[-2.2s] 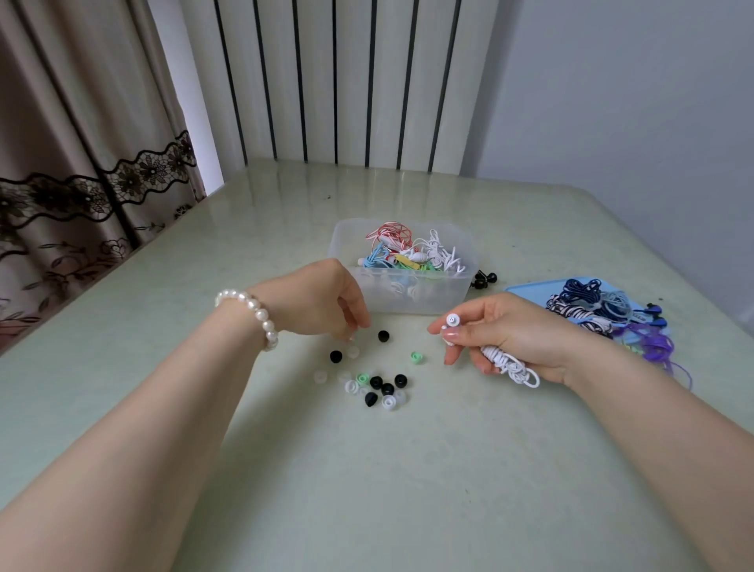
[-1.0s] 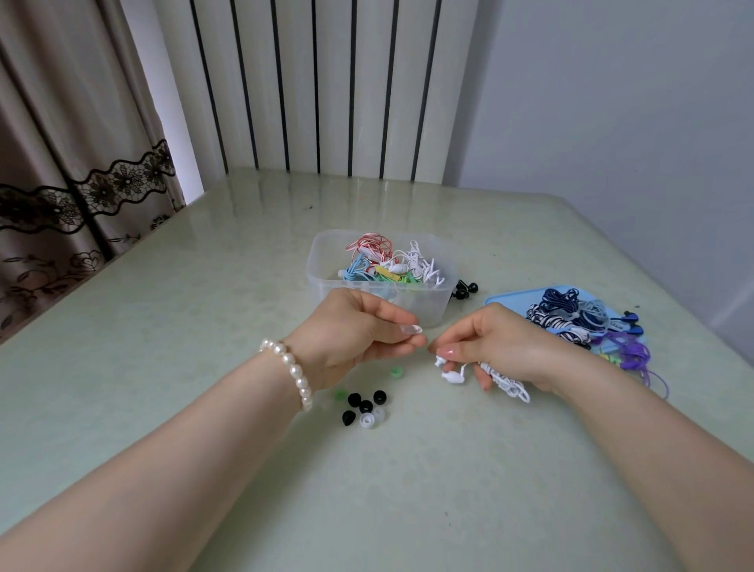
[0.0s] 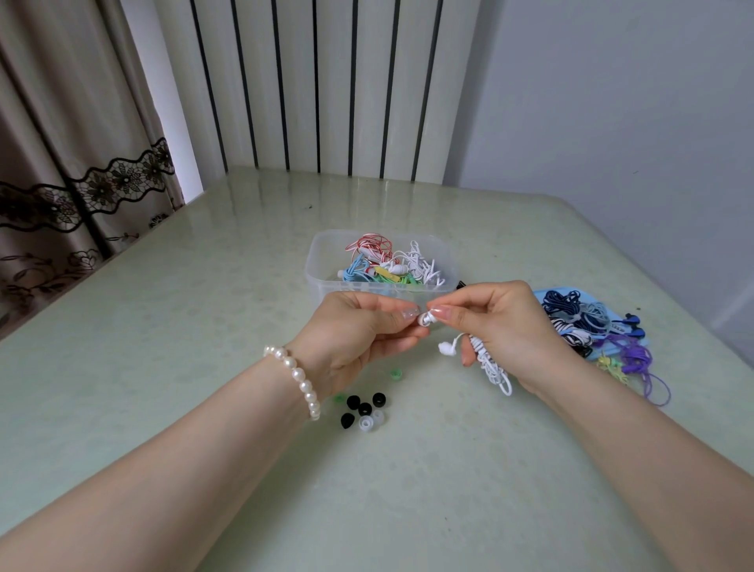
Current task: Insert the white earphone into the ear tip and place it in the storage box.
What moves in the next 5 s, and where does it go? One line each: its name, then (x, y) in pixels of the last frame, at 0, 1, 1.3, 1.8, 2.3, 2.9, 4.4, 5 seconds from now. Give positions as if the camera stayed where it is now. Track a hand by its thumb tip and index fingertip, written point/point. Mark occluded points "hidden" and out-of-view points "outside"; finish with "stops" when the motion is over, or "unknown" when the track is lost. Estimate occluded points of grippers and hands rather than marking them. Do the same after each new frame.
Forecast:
white earphone: (487, 360) (477, 373) (475, 372) (469, 377) (473, 365) (480, 352) (457, 373) (456, 381)
translucent white ear tip: (423, 318) (427, 323) (428, 323) (428, 315) (428, 307) (433, 300) hidden hidden
left hand: (415, 321)/(423, 316) (420, 324)/(430, 322) (421, 324)/(430, 323) (422, 321)/(432, 318) (416, 309)/(432, 304) (417, 324)/(445, 304) (359, 355)/(352, 348) (301, 406)/(301, 392)
right hand: (432, 310)/(428, 308) (432, 314)/(425, 318) (431, 311)/(425, 318) (435, 309)/(421, 312) (437, 301)/(428, 300) (440, 290)/(436, 289) (402, 334)/(403, 327) (398, 348)/(402, 341)

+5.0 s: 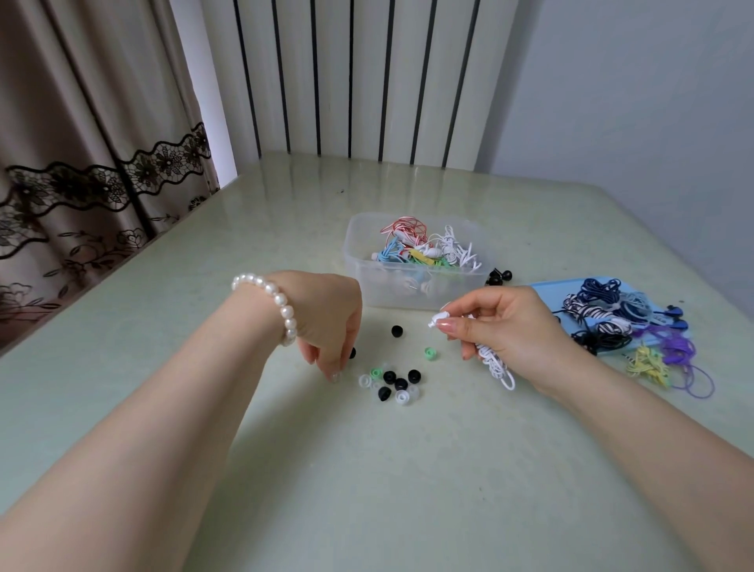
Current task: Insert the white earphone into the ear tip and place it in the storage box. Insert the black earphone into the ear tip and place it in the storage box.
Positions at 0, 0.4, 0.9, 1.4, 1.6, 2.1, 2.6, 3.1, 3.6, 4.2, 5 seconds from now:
white earphone: (492, 361) (497, 347) (498, 334) (499, 340) (500, 342) (506, 349) (498, 305) (486, 335) (439, 209) (388, 229) hidden
black earphone: (601, 340) (601, 340) (601, 340) (601, 340) (601, 340) (601, 340) (601, 340) (601, 340) hidden hidden (579, 326)
translucent white ear tip: (332, 376) (425, 305) (448, 297) (448, 300) (449, 303) (454, 312) (458, 295) (449, 292) (407, 166) hidden hidden
left hand: (339, 378)/(339, 365) (419, 315)/(414, 307) (434, 306)/(447, 296) (438, 302)/(448, 299) (439, 304)/(449, 301) (443, 316)/(457, 309) (447, 306)/(455, 296) (440, 291)/(446, 286) (381, 241)/(384, 244) (391, 254)/(394, 260) (456, 326)/(461, 325)
right hand: (434, 327)/(438, 320) (445, 310)/(448, 307) (461, 292)/(459, 291) (456, 298)/(457, 297) (453, 300)/(456, 300) (453, 304)/(457, 308) (457, 293)/(457, 292) (457, 296)/(451, 283) (412, 169)/(410, 148) (375, 202)/(379, 219) (556, 345)/(554, 325)

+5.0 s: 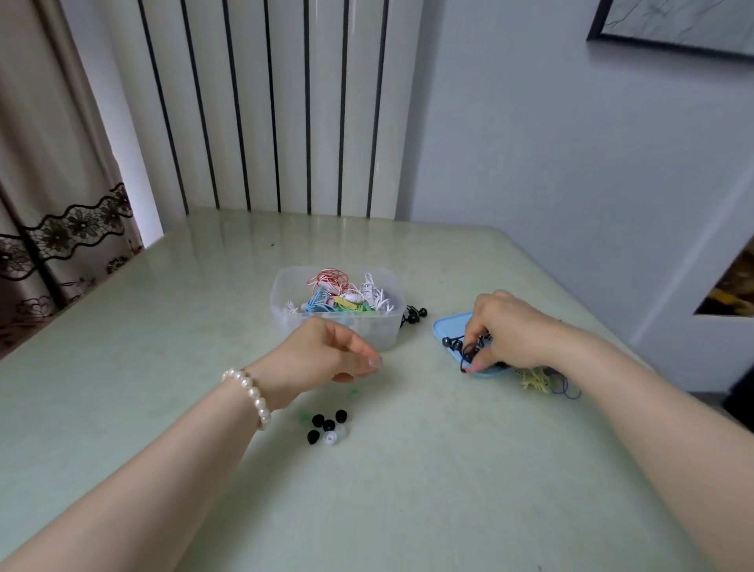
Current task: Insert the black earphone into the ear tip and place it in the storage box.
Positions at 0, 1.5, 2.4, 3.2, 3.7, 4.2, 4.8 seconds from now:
black earphone: (476, 351) (409, 371) (426, 376) (402, 367) (405, 372) (404, 373) (394, 371)
left hand: (375, 364)/(380, 362) (361, 355)/(372, 340) (325, 369)/(333, 367) (368, 345)/(371, 338) (371, 345)/(375, 340) (371, 348)/(377, 340) (368, 338)/(370, 327)
right hand: (462, 370)/(460, 353) (397, 342)/(398, 334) (397, 356)/(394, 352) (384, 335)/(379, 326) (384, 341)/(380, 335) (382, 338)/(379, 335) (377, 330)/(369, 322)

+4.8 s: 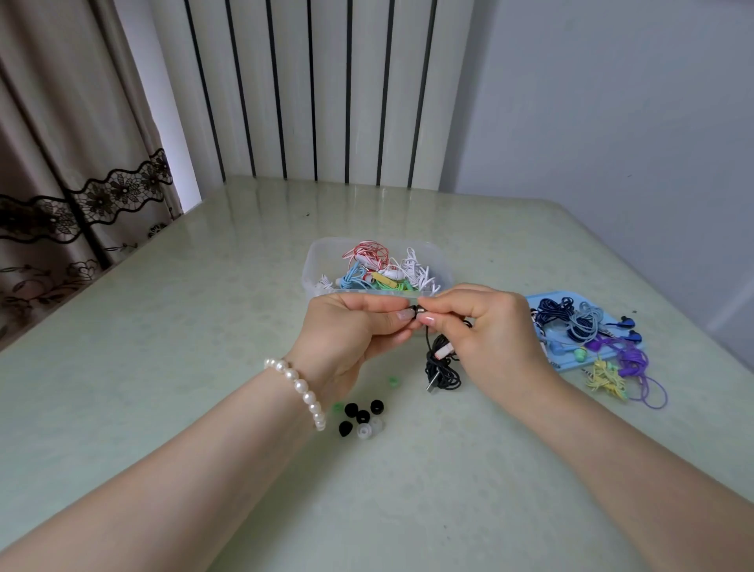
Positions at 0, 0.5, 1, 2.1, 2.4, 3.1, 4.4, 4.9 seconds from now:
black earphone: (442, 363) (444, 362) (440, 360) (439, 358) (443, 357) (451, 350) (430, 374) (469, 353)
black ear tip: (416, 310) (421, 314) (424, 307) (427, 306) (427, 303) (438, 300) (401, 361) (432, 352)
left hand: (410, 322)/(413, 309) (413, 326)/(415, 313) (417, 318)/(421, 307) (419, 306)/(424, 294) (417, 303)/(427, 291) (420, 306)/(431, 291) (395, 349)/(397, 344) (386, 400)/(389, 387)
right hand: (421, 314)/(412, 304) (419, 326)/(419, 310) (420, 314)/(421, 305) (416, 314)/(423, 304) (423, 311)/(427, 300) (442, 307)/(441, 295) (444, 316)/(446, 304) (471, 282)/(456, 280)

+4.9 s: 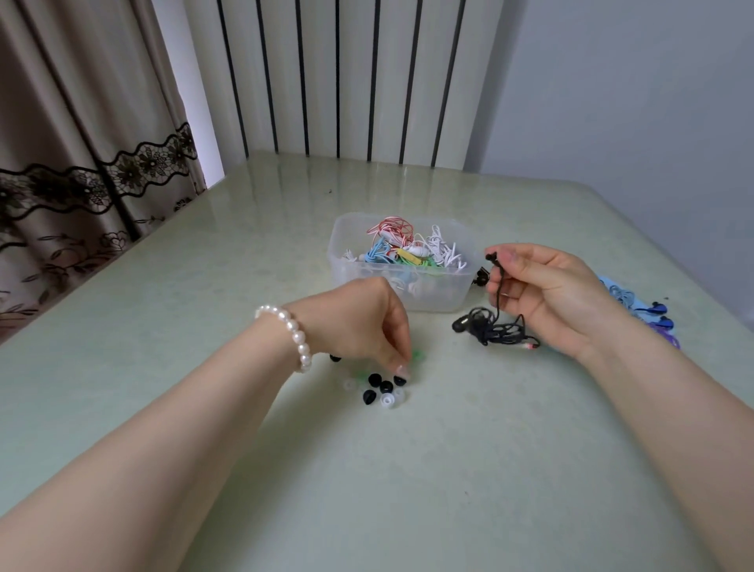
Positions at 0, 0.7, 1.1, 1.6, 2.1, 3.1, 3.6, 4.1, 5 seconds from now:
black earphone: (495, 329) (503, 347) (504, 345) (502, 345) (498, 343) (494, 344) (482, 337) (476, 333) (483, 334)
black ear tip: (457, 327) (483, 387) stops
black ear tip: (401, 380) (434, 307) (443, 302) (442, 298) (446, 302) (448, 299) (447, 290) (452, 284) (456, 290)
left hand: (408, 372)/(412, 360) (426, 309)/(429, 303) (436, 306)/(445, 299) (430, 311)/(440, 297) (433, 312)/(440, 301) (436, 311)/(444, 299) (437, 304)/(445, 292) (443, 300)/(451, 286) (448, 302)/(452, 289)
right hand: (501, 257)/(485, 255) (456, 314)/(449, 294) (459, 306)/(451, 288) (461, 312)/(457, 292) (454, 306)/(451, 292) (450, 302)/(451, 293) (448, 294)/(451, 285) (455, 288)/(456, 278) (461, 273)/(451, 283)

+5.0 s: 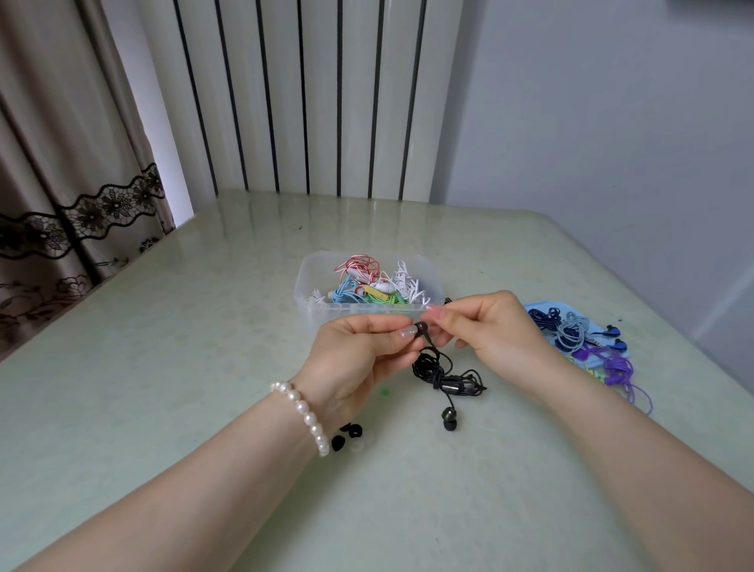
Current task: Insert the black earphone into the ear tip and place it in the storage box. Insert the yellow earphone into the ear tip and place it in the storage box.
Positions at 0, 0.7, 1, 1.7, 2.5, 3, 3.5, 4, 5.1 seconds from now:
black earphone: (444, 374) (423, 275) (365, 229) (381, 284) (374, 284) stops
yellow earphone: (593, 372) (593, 372) (593, 372) (593, 372) (593, 372) (593, 372) (595, 389) (440, 353) (468, 376)
black ear tip: (450, 425) (409, 342) (356, 285) hidden hidden hidden hidden hidden hidden
black ear tip: (418, 329) (364, 266) hidden hidden hidden hidden hidden hidden hidden
left hand: (413, 339)/(416, 327) (359, 277)/(364, 260) (310, 267)/(314, 262) (352, 300)/(358, 297) (362, 316)/(371, 310) (436, 390)/(448, 386) (419, 373)/(430, 366) (423, 345)/(436, 323) (390, 364)/(392, 352)
right hand: (424, 310)/(415, 321) (413, 288)/(428, 287) (354, 243)/(368, 236) (376, 281)/(420, 268) (374, 287)/(394, 279) (545, 348)/(563, 339) (576, 385)/(587, 370) (457, 342)/(445, 333) (422, 330)/(417, 333)

